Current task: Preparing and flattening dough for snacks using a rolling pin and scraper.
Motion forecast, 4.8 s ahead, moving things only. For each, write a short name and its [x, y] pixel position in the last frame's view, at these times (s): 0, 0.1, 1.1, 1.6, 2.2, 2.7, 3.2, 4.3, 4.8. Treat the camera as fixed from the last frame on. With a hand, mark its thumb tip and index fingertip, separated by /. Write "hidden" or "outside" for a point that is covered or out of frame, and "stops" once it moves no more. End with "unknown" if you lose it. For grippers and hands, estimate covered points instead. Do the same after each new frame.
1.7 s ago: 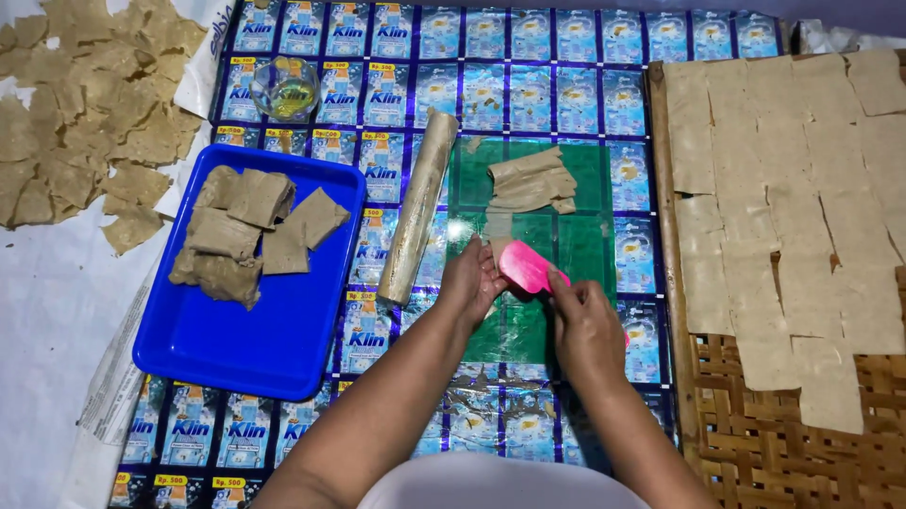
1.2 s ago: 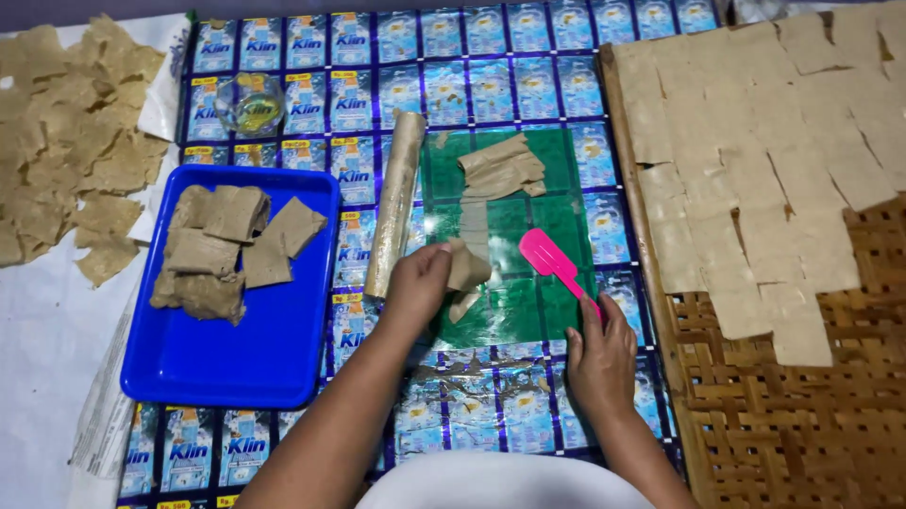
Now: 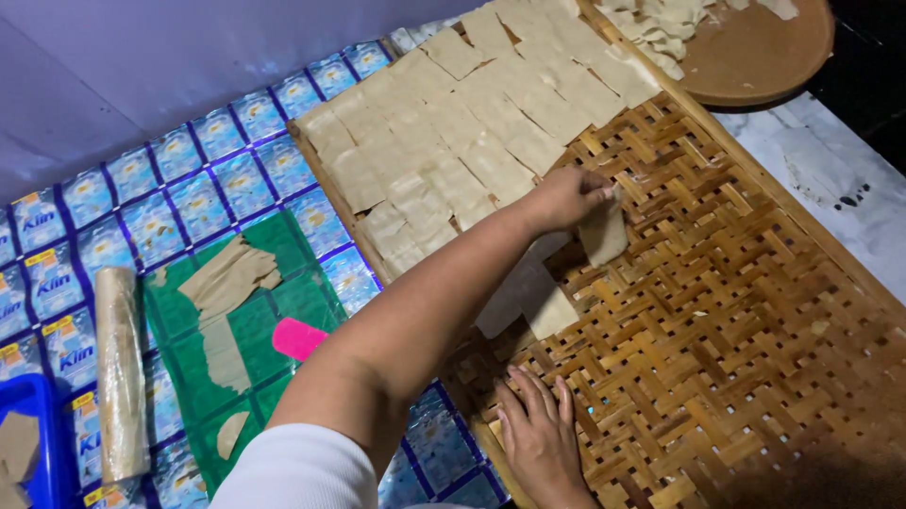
pink plastic spatula: [320, 348] [320, 348] [320, 348] [320, 348] [320, 348] [325, 352] [292, 395] [314, 308] [243, 301]
flat rectangular dough piece: [603, 230] [595, 223] [585, 199] [565, 227] stops
thin narrow dough strip: [224, 353] [224, 353] [224, 353] [224, 353] [224, 353] [224, 353] [224, 353] [224, 325] [237, 325]
left hand: [609, 196]/[612, 196] [594, 188]/[595, 191] [568, 163]/[570, 165] [535, 155]/[536, 152] [236, 403]/[218, 378] [197, 440]/[176, 426] [241, 458]/[221, 441] [213, 330]/[211, 311] [206, 323]/[182, 292]
right hand: [501, 415]/[500, 388] [503, 415]/[500, 386] [507, 414]/[503, 383] [513, 412]/[508, 383] [400, 415]/[381, 386] [369, 379]/[339, 357] [309, 436]/[294, 400] [311, 307]/[320, 305] [251, 312]/[268, 310]

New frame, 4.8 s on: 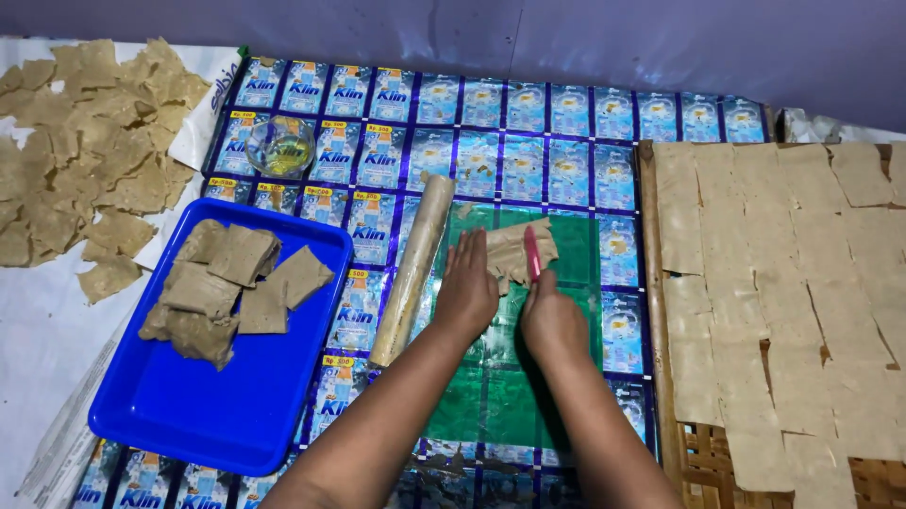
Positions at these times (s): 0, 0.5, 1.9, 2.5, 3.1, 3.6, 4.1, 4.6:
pink plastic spatula: [535, 274] [545, 255] [579, 269] [619, 287] [622, 329] [573, 302] [633, 334] hidden
plastic-wrapped rolling pin: [413, 270] [413, 270] [413, 270] [413, 270] [410, 265] [506, 270] [520, 220] [519, 236]
left hand: [488, 270]/[482, 231] [498, 250]/[490, 229] [539, 247]/[544, 228] [561, 270]/[568, 226] [465, 259]/[437, 214] [467, 310]/[476, 262] [483, 260]/[488, 211] [493, 261]/[504, 222]
right hand: [536, 288]/[540, 291] [544, 268]/[548, 273] [586, 263]/[566, 293] [618, 298]/[619, 294] [619, 341]/[635, 324] [588, 256]/[595, 257] [618, 353]/[631, 346] [569, 202]/[568, 201]

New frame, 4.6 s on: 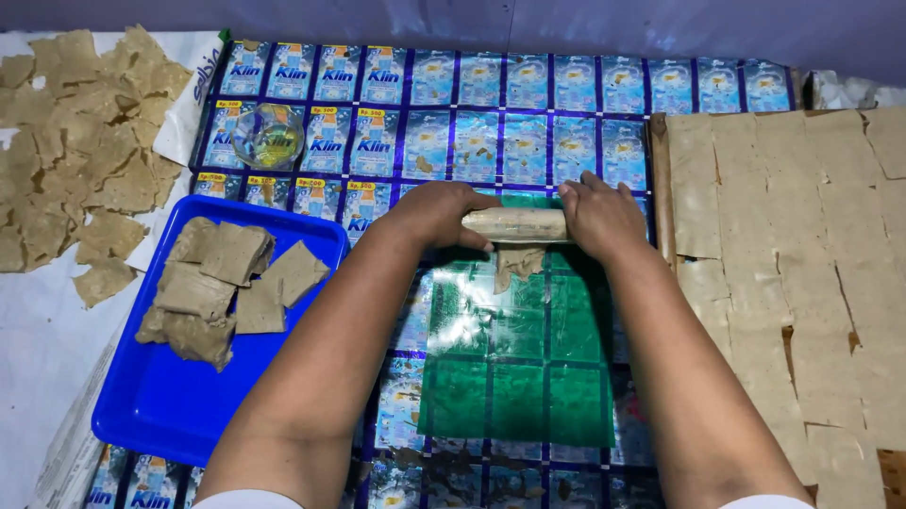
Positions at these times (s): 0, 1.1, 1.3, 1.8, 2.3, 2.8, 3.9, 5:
plastic-wrapped rolling pin: [515, 225] [524, 254] [513, 266] [513, 237] [518, 251] [516, 284] [515, 289] [511, 265]
left hand: [487, 252]/[497, 211] [491, 235]/[477, 203] [476, 271]/[469, 234] [468, 200]/[461, 176] [470, 220]/[466, 188] [473, 298]/[466, 259] [475, 287]/[467, 252] [490, 241]/[472, 216]
right hand: [565, 189]/[565, 187] [567, 238]/[588, 202] [554, 274]/[581, 234] [557, 201]/[572, 171] [557, 219]/[569, 193] [553, 301]/[582, 258] [555, 286]/[576, 249] [536, 230]/[536, 186]

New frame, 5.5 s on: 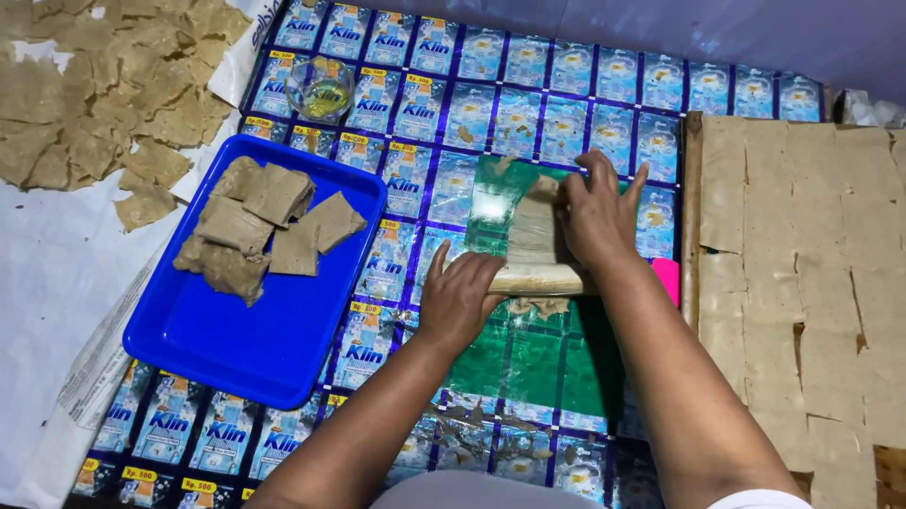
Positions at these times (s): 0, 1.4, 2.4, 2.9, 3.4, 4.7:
plastic-wrapped rolling pin: [532, 280] [549, 244] [543, 278] [543, 298] [549, 248] [543, 284]
large ragged dough piece: [538, 243] [562, 291] stops
left hand: [505, 296]/[502, 260] [516, 212]/[508, 187] [511, 268]/[506, 235] [506, 314]/[501, 273] [520, 200]/[510, 172] [517, 246]/[506, 221]
right hand: [563, 214]/[570, 197] [586, 227]/[603, 203] [579, 271]/[603, 236] [569, 322]/[606, 279] [589, 207]/[608, 176] [578, 265]/[598, 233]

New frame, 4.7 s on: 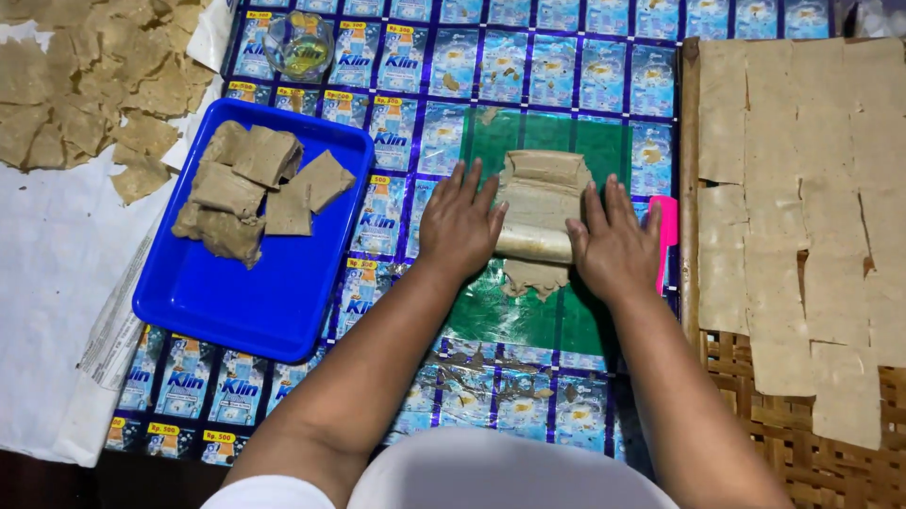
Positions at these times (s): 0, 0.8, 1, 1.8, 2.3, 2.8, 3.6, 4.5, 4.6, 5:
plastic-wrapped rolling pin: [535, 243] [532, 295] [532, 298] [534, 284] [542, 222] [531, 276] [552, 205] [542, 247] [543, 232] [552, 187]
left hand: [505, 205]/[495, 180] [486, 311]/[482, 270] [490, 315]/[480, 273] [499, 288]/[483, 241] [510, 158]/[490, 119] [488, 285]/[487, 241] [514, 150]/[505, 103] [499, 258]/[496, 210] [507, 232]/[496, 185] [525, 133]/[507, 107]
right hand: [571, 221]/[592, 188] [569, 327]/[598, 280] [563, 334]/[598, 285] [558, 310]/[603, 260] [576, 166]/[599, 129] [564, 297]/[582, 252] [591, 131]/[622, 97] [560, 276]/[592, 228] [561, 247]/[596, 201] [583, 141]/[601, 106]

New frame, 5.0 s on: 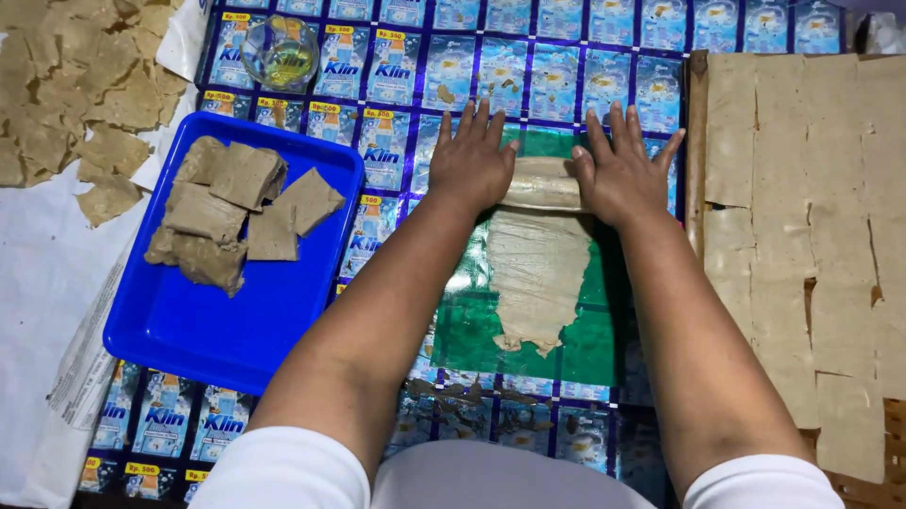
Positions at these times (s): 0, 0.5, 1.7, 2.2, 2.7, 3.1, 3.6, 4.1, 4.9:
pink plastic spatula: [660, 266] [660, 266] [680, 274] [646, 258] [573, 244] [590, 266] [647, 355] [597, 346] [611, 399]
plastic-wrapped rolling pin: [545, 194] [541, 235] [413, 226] stops
left hand: [518, 141]/[501, 116] [506, 237]/[500, 193] [412, 290]/[387, 261] stops
right hand: [575, 150]/[592, 116] [565, 250]/[599, 204] [674, 251]/[672, 242] [647, 236]/[642, 240] [577, 227]/[573, 227] [597, 245]/[590, 242] [649, 322]/[642, 323] [603, 311]/[597, 313] [611, 359]/[617, 374]

